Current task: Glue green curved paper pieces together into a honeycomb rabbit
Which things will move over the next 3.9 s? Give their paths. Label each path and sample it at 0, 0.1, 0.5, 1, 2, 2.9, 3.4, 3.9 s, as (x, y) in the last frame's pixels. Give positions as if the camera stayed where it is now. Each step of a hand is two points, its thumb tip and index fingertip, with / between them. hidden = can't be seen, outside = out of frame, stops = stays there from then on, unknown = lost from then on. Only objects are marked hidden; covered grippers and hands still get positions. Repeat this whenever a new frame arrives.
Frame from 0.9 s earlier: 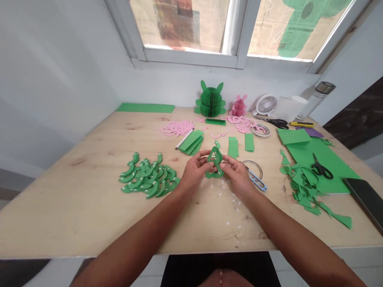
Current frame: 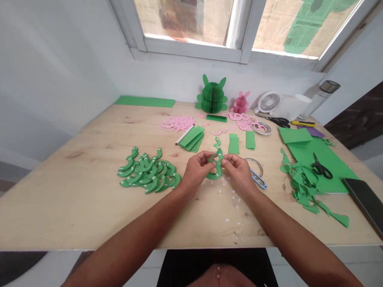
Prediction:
left hand: (220, 163)/(217, 157) (220, 162)/(218, 158) (221, 161)/(218, 161) (220, 163)/(218, 164) (218, 166)/(219, 166) stops

